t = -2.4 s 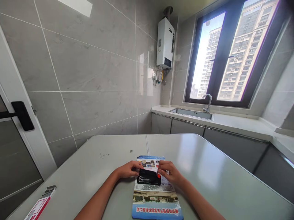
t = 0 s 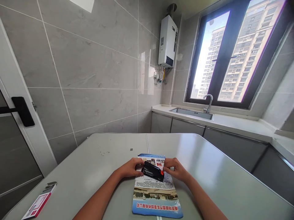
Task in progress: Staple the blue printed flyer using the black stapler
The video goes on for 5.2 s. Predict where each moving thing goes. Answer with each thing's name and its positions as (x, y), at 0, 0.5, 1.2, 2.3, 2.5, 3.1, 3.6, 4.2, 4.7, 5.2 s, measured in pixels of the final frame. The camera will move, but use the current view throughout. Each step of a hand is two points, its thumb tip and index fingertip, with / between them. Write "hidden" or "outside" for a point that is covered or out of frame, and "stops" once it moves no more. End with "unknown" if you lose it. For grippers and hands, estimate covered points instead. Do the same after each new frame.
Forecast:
black stapler with orange button: (153, 172) (154, 172) (154, 169) (154, 165) (159, 165) (155, 182) stops
right hand: (163, 168)/(165, 176) (163, 170)/(164, 177) (155, 174)/(155, 170) (160, 169)/(155, 166) (158, 169)/(158, 165) (156, 188)/(153, 179) (155, 168)/(151, 164) (146, 161)/(143, 162) (168, 149)/(168, 150) (167, 148)/(168, 149)

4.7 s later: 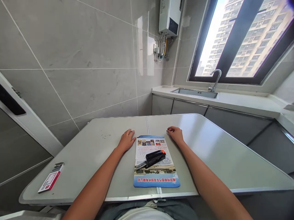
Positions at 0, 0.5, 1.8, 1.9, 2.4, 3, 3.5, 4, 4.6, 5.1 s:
black stapler with orange button: (154, 158) (154, 158) (155, 139) (155, 139) (154, 140) (156, 138) (151, 141) (169, 128) (173, 141) (170, 144)
left hand: (135, 138)/(135, 133) (134, 137)/(135, 137) (145, 141)/(145, 140) (146, 143)/(146, 142) (147, 145)/(147, 143) (145, 144)/(146, 143) (146, 144)/(147, 141) (150, 152)/(153, 146) (149, 154)/(152, 146) (149, 154)/(152, 147)
right hand: (167, 130)/(168, 130) (167, 129)/(167, 129) (157, 142)/(154, 136) (157, 143)/(154, 136) (157, 144)/(153, 136) (161, 142)/(156, 136) (154, 145)/(150, 138) (167, 130)/(169, 126) (173, 144)/(168, 139) (171, 150)/(165, 144)

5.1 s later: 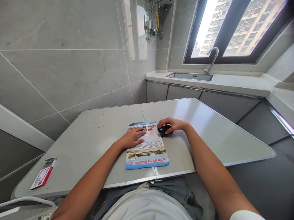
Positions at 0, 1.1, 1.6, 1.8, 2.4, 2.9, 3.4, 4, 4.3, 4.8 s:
black stapler with orange button: (164, 130) (165, 133) (164, 133) (164, 133) (163, 132) (162, 132) (160, 133) (159, 133) (160, 133) (163, 132)
left hand: (144, 141)/(147, 133) (151, 152)/(158, 144) (154, 155)/(160, 144) (153, 154)/(160, 143) (150, 151)/(156, 142) (151, 151)/(158, 142) (152, 152)/(158, 143) stops
right hand: (165, 134)/(159, 130) (164, 138)/(158, 135) (162, 139)/(159, 136) (161, 140)/(159, 136) (159, 139)/(160, 135) (153, 131)/(153, 131) (148, 125)/(153, 130) (150, 128)/(153, 132) (151, 128)/(153, 132) (150, 130)/(151, 132)

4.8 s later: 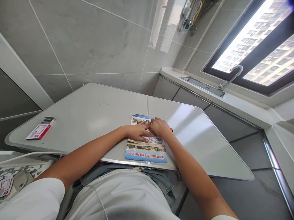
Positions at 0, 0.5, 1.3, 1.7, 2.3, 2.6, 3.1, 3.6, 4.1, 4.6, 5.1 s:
black stapler with orange button: (163, 129) (172, 129) (175, 125) (164, 119) (161, 131) (172, 133) (176, 133) stops
blue printed flyer: (146, 138) (146, 138) (144, 140) (144, 139) (160, 143) (171, 145) stops
left hand: (149, 143)/(156, 138) (147, 143)/(156, 133) (147, 135)/(153, 130) (145, 119)/(147, 118) (138, 115)/(138, 115) (136, 116)/(135, 111) stops
right hand: (152, 123)/(152, 125) (166, 133)/(164, 129) (169, 127)/(170, 125) (160, 120)/(160, 119) (159, 132)/(158, 130) (169, 133)/(170, 133) (185, 124)/(184, 126) (185, 124)/(184, 126) (185, 123)/(183, 126) stops

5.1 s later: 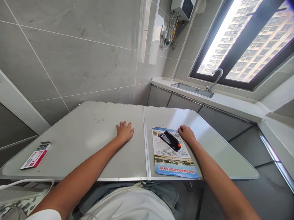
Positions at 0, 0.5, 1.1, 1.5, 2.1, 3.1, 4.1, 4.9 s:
blue printed flyer: (172, 152) (172, 152) (171, 152) (171, 152) (168, 152) (169, 153) (140, 152) (140, 152)
left hand: (132, 128)/(130, 124) (132, 128)/(130, 124) (140, 128)/(142, 128) (162, 125)/(165, 124) (143, 120)/(144, 121) (150, 130)/(150, 131) (129, 128)/(131, 128) (129, 128)/(132, 127)
right hand: (179, 128)/(179, 131) (179, 136)/(178, 137) (162, 164)/(158, 162) (155, 166)/(153, 155) (160, 161)/(156, 157) (164, 168)/(158, 162) (139, 170)/(134, 169) (154, 129)/(153, 130)

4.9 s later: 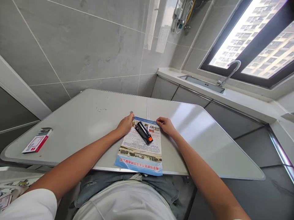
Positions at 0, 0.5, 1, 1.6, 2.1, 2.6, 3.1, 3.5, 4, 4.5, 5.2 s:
black stapler with orange button: (144, 133) (144, 133) (144, 133) (128, 130) (126, 129) (128, 128) (128, 128) (126, 128) stops
blue printed flyer: (142, 145) (134, 143) (130, 143) (128, 143) (122, 141) stops
left hand: (132, 119)/(135, 119) (123, 119)/(124, 120) (114, 118)/(116, 120) (121, 119)/(122, 120) (120, 117)/(120, 118) (120, 116)/(120, 114) (120, 118)/(122, 117) stops
right hand: (157, 122)/(156, 124) (149, 121)/(147, 119) (145, 121)/(141, 120) (139, 135)/(140, 131) (140, 127)/(140, 127) (153, 120)/(153, 122) (144, 130)/(140, 130) stops

